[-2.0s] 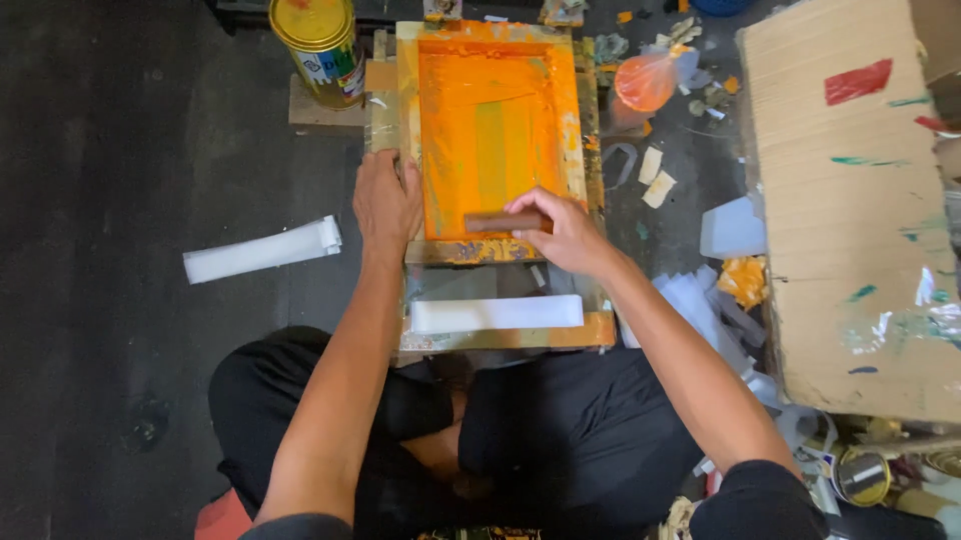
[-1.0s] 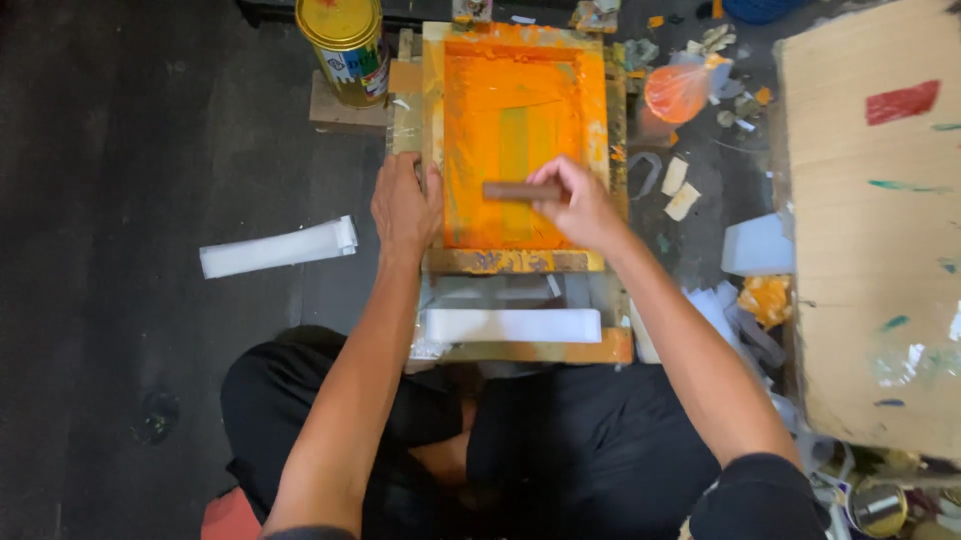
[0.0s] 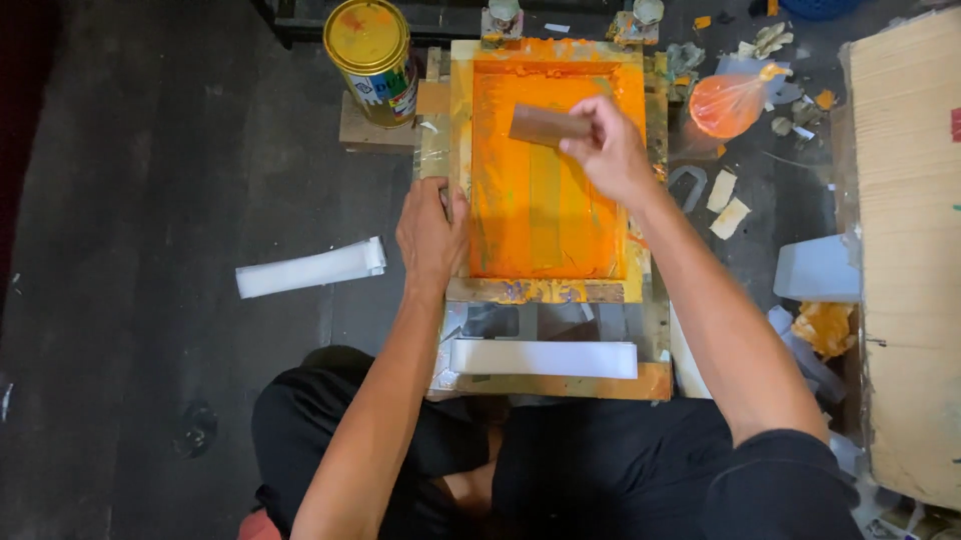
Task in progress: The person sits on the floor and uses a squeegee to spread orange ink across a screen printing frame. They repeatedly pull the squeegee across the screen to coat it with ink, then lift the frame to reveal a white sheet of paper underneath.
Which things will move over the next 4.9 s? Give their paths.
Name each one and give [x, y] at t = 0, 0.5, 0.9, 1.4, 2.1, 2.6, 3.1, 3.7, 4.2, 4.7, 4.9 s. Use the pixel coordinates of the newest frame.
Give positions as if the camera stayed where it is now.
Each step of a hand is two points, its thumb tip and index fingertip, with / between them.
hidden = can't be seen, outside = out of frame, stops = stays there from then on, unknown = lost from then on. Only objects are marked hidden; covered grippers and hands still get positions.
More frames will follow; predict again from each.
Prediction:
brown squeegee: [550, 126] [561, 270] [548, 201] [553, 170] [550, 214] [556, 180] [559, 256] [552, 145] [558, 266] [552, 142] [551, 142]
right hand: [564, 143]/[569, 124] [569, 288]/[574, 260] [565, 218]/[560, 183] [569, 187]/[568, 164] [568, 234]/[555, 203] [565, 196]/[564, 172] [574, 273]/[567, 242] [561, 163]/[560, 135] [571, 282]/[569, 255] [565, 155]/[564, 119] [559, 164]/[562, 133]

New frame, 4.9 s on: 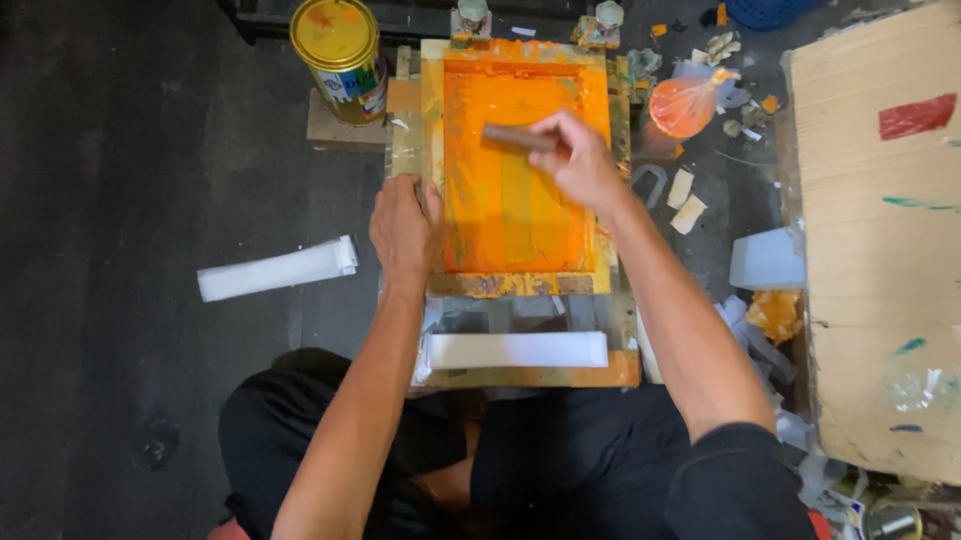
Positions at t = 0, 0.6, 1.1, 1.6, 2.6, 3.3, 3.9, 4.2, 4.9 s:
brown squeegee: [521, 138] [533, 278] [520, 115] [536, 300] [529, 263] [527, 132] [540, 298] [534, 242] [538, 291]
right hand: [529, 160]/[531, 130] [543, 256]/[538, 231] [534, 126]/[536, 113] [547, 278]/[542, 254] [539, 253]/[537, 230] [541, 145]/[540, 115] [544, 276]/[541, 252] [543, 229]/[535, 201] [546, 270]/[543, 247]

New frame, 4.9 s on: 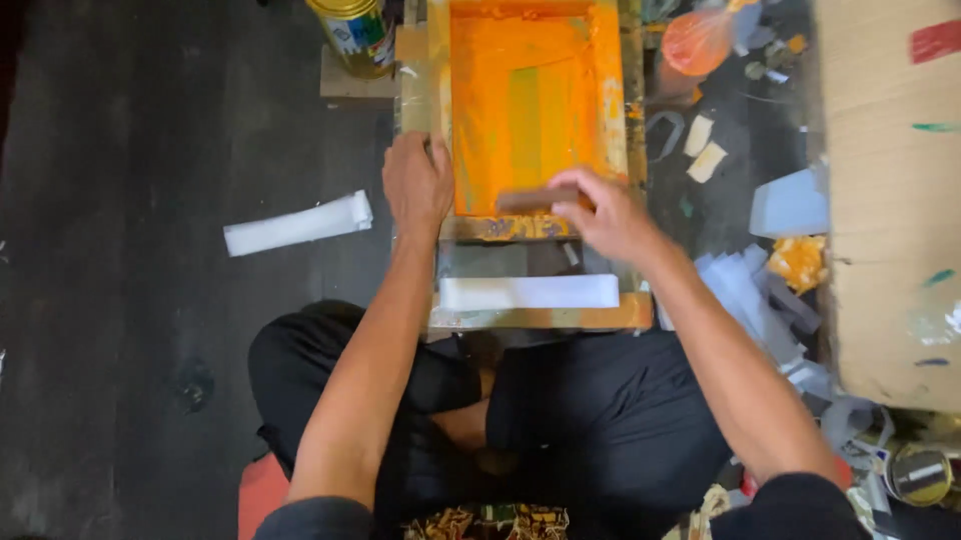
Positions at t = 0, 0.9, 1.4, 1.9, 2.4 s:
brown squeegee: [539, 198] [670, 44] stops
orange-inked wooden screen printing frame: [527, 114] [522, 114] [542, 52] [539, 63] [515, 115]
translucent plastic strip: hidden hidden [522, 185] [524, 239] [607, 207]
left hand: [436, 136]/[428, 142] [458, 235]/[429, 201] [438, 97]/[393, 123] [440, 113]/[410, 116] [454, 236]/[431, 201]
right hand: [555, 210]/[551, 186] [640, 192]/[643, 200] [526, 263]/[520, 254] [601, 273]/[575, 266] [650, 171]/[638, 185]

